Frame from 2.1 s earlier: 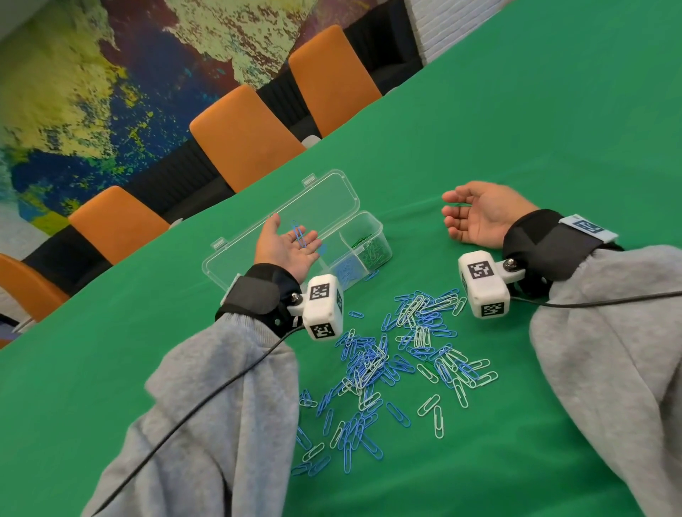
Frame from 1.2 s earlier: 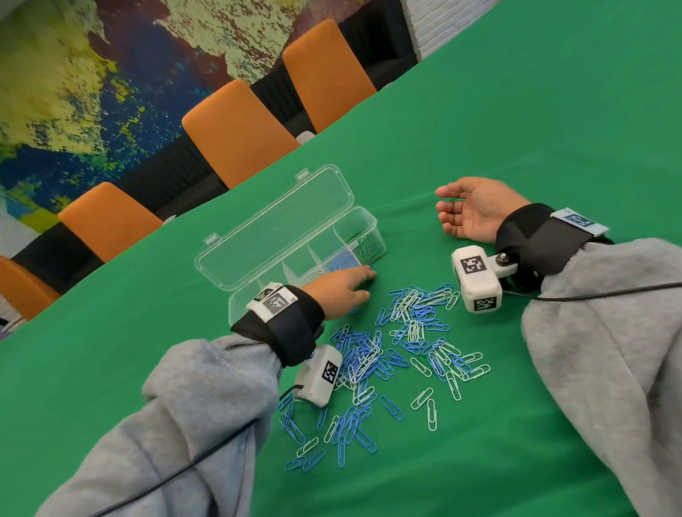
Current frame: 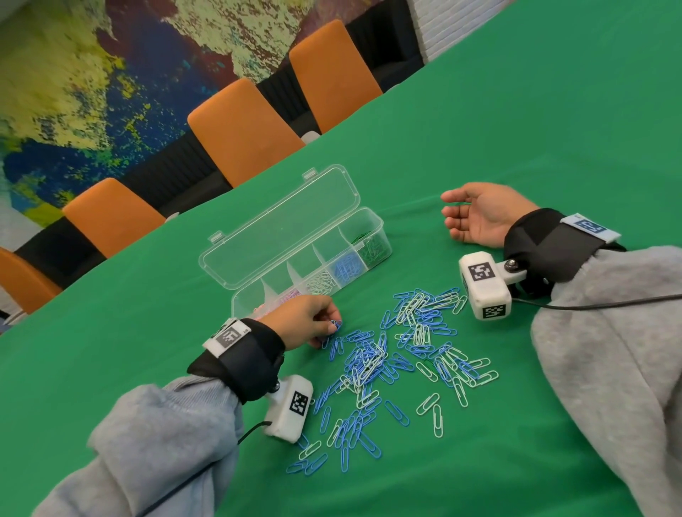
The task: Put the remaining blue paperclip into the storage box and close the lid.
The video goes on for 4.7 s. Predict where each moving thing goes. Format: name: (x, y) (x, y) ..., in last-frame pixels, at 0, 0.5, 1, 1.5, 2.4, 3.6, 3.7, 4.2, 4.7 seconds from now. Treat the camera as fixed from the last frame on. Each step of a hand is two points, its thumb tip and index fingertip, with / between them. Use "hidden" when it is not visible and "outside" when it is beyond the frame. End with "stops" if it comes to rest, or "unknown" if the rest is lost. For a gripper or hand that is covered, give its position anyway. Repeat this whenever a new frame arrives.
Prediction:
blue paperclip: (335, 324) (335, 318) (325, 293) (292, 257) hidden hidden hidden hidden hidden
small bunch of blue paperclips: (350, 340) (350, 340) (350, 340) (350, 340) (359, 333) (320, 232) (308, 246) hidden hidden
left hand: (333, 326)/(337, 324) (333, 315)/(333, 313) (330, 289)/(324, 290) (293, 243)/(288, 249) (369, 341)/(354, 328) (317, 237)/(315, 236) (314, 233)/(312, 235) (306, 239)/(310, 238) (327, 286)/(330, 285)

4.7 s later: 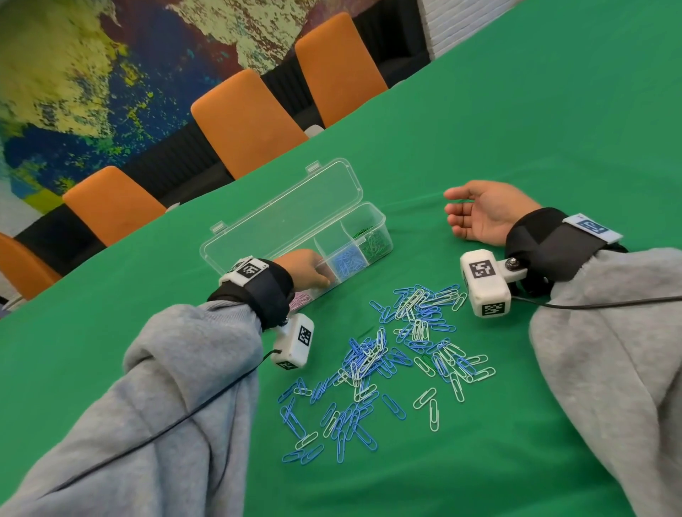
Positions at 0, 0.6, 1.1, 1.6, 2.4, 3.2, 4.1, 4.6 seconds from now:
bunch of blue paperclips: hidden hidden hidden (360, 352) (363, 353) (360, 361) (331, 318) (316, 241)
left hand: (327, 280)/(330, 279) (324, 275)/(321, 274) (315, 232)/(311, 226) (375, 303)/(382, 295) (371, 374)/(368, 340) (361, 366)/(357, 358) (335, 301)/(346, 300) (279, 210)/(310, 236)

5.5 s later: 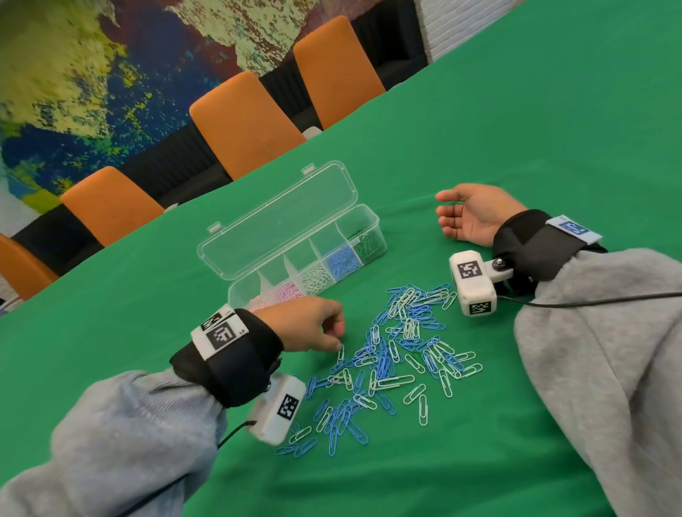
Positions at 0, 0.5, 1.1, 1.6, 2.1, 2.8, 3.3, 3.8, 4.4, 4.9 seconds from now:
bunch of pale green paperclips: hidden hidden hidden (298, 332) (297, 360) (296, 394) (294, 377) (255, 372) (262, 349) (269, 328)
left hand: (342, 343)/(339, 335) (349, 355)/(330, 356) (358, 347)/(347, 347) (314, 334)/(309, 318) (303, 395)/(303, 387) (297, 395)/(291, 391) (300, 378)/(288, 376) (246, 351)/(267, 342) (307, 429)/(296, 428) (265, 322)/(277, 311)

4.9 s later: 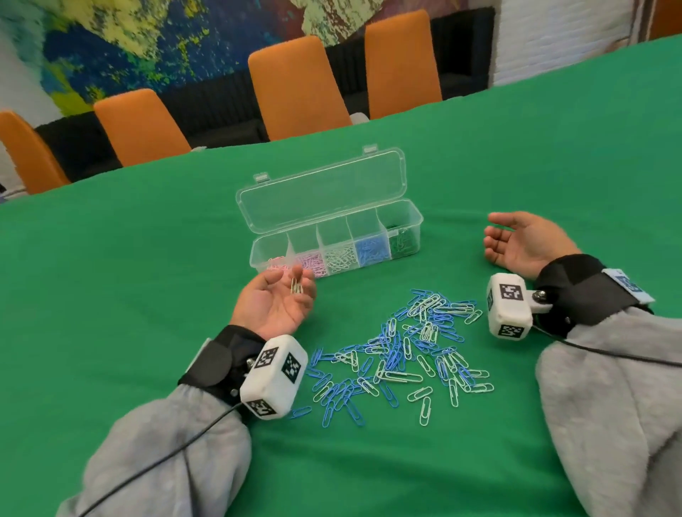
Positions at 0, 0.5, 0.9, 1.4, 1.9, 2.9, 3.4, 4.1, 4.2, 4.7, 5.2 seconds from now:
bunch of pale green paperclips: (296, 286) (275, 297) (283, 297) (283, 298) (302, 308) (301, 304) (291, 301) (294, 305) (298, 306) (289, 298) (287, 299)
left hand: (298, 279)/(305, 272) (265, 267)/(287, 272) (274, 271)/(291, 273) (276, 273)/(289, 275) (288, 274)/(314, 287) (290, 274)/(314, 284) (293, 288)/(293, 275) (286, 276)/(303, 282) (286, 273)/(310, 283) (276, 272)/(297, 275) (274, 272)/(293, 274)
right hand: (499, 219)/(491, 217) (388, 267)/(382, 267) (340, 358)/(338, 343) (365, 335)/(350, 343) (311, 263)/(307, 253) (319, 296)/(320, 291) (344, 349)/(340, 349) (351, 349)/(351, 351) (332, 318)/(337, 319) (330, 376)/(322, 373) (340, 382)/(338, 380)

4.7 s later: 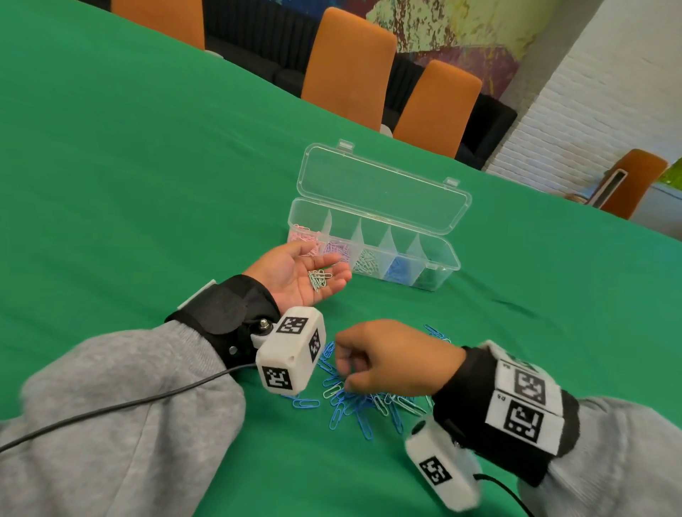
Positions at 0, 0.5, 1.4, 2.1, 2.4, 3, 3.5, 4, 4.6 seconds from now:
bunch of pale green paperclips: (319, 278) (315, 277) (327, 288) (338, 299) (337, 299) (337, 301) (346, 307) (327, 289) (344, 294)
left hand: (316, 245)/(342, 261) (315, 244)/(337, 258) (327, 256)/(351, 272) (342, 263)/(365, 288) (341, 265)/(364, 288) (344, 265)/(365, 288) (350, 267)/(373, 300) (332, 280)/(347, 273) (347, 270)/(369, 284)
right hand: (344, 380)/(338, 374) (348, 389)/(348, 386) (380, 415)/(386, 395) (393, 330)/(392, 325) (393, 402)/(388, 384) (402, 381)/(404, 379) (371, 279)/(374, 270) (436, 394)/(433, 389) (414, 373)/(417, 377)

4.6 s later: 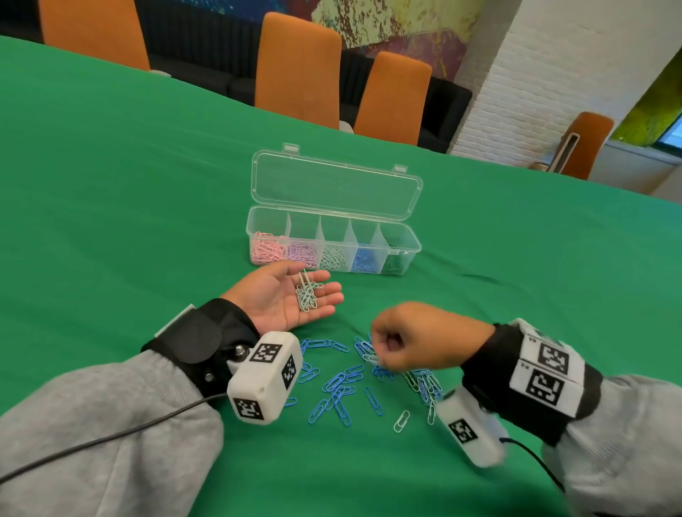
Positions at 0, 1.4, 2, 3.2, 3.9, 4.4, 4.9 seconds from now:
bunch of pale green paperclips: (308, 292) (311, 295) (306, 296) (262, 267) (291, 299) (285, 257) (330, 207)
left hand: (308, 269)/(331, 279) (307, 271)/(333, 282) (305, 273)/(329, 282) (289, 253)/(275, 253) (285, 257)/(315, 273) (287, 233)/(284, 265) (322, 175)/(341, 190)
right hand: (383, 355)/(386, 358) (363, 352)/(362, 342) (380, 338)/(382, 342) (373, 334)/(389, 333) (325, 257)/(322, 252) (457, 250)/(447, 254) (523, 270)/(505, 276)

